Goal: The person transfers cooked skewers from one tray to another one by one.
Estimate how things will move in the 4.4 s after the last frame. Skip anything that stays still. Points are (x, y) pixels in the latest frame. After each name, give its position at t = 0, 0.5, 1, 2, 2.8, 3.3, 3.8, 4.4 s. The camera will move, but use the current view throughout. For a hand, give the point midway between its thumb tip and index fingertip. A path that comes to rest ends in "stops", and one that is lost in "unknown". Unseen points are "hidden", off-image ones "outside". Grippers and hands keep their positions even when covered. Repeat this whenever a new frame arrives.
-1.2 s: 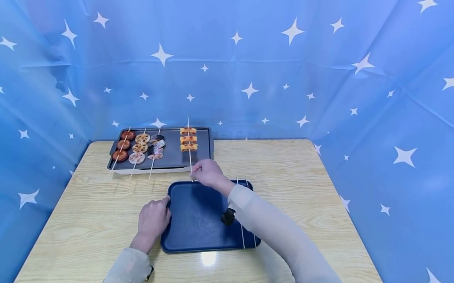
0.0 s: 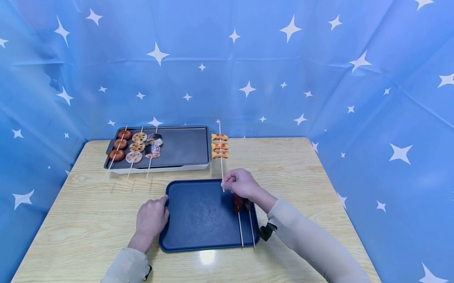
yellow grilled tofu roll skewer: (220, 146) (227, 158) (227, 172) (223, 193) (223, 199) stops
right hand: (228, 185) (236, 197) (236, 212) (234, 235) (234, 238) (234, 236) (250, 202) (264, 200)

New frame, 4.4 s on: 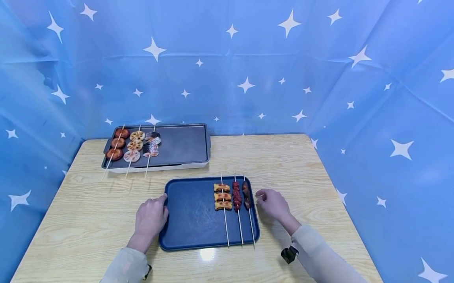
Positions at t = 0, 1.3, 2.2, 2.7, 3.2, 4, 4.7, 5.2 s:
silver and black fish skewer: (151, 145) (151, 145) (151, 145) (151, 145) (152, 145) (155, 147) (157, 143) (170, 151)
left hand: (171, 201) (163, 191) (145, 172) (149, 173) (151, 172) (152, 176) (159, 175) (172, 186)

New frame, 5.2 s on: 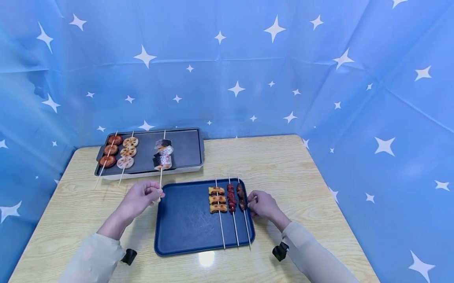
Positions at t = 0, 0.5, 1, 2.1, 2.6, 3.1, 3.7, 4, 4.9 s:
silver and black fish skewer: (163, 155) (179, 165) (192, 191) (193, 199) (197, 199) (201, 200) stops
left hand: (166, 190) (178, 204) (178, 229) (189, 236) (197, 237) (204, 239) (207, 242) (208, 243) (184, 216)

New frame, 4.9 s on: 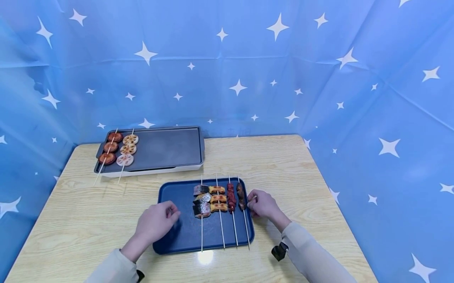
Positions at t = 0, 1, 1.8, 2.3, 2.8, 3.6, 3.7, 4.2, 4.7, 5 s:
left hand: (184, 215) (144, 186) (125, 176) (124, 177) (128, 177) stops

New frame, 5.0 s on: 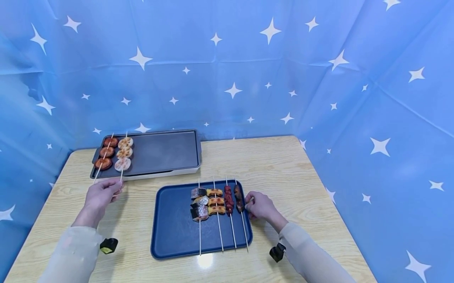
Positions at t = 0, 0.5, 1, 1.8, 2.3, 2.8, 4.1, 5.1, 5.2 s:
lotus root slice skewer: (124, 153) (126, 151) (128, 154) (144, 157) (161, 165) (175, 182) (178, 208) stops
left hand: (126, 182) (131, 183) (139, 188) (152, 195) (163, 206) (168, 223) (174, 251) (181, 250) (180, 249)

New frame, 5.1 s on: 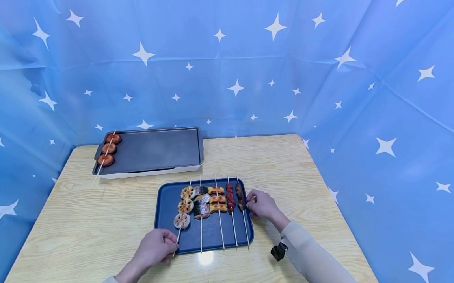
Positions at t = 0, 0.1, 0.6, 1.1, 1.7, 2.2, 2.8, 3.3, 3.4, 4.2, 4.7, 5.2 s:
left hand: (182, 247) (181, 247) (183, 244) (185, 245) (186, 245) (188, 247) (178, 232) (157, 211) (152, 208) (111, 185) (91, 180) (98, 179)

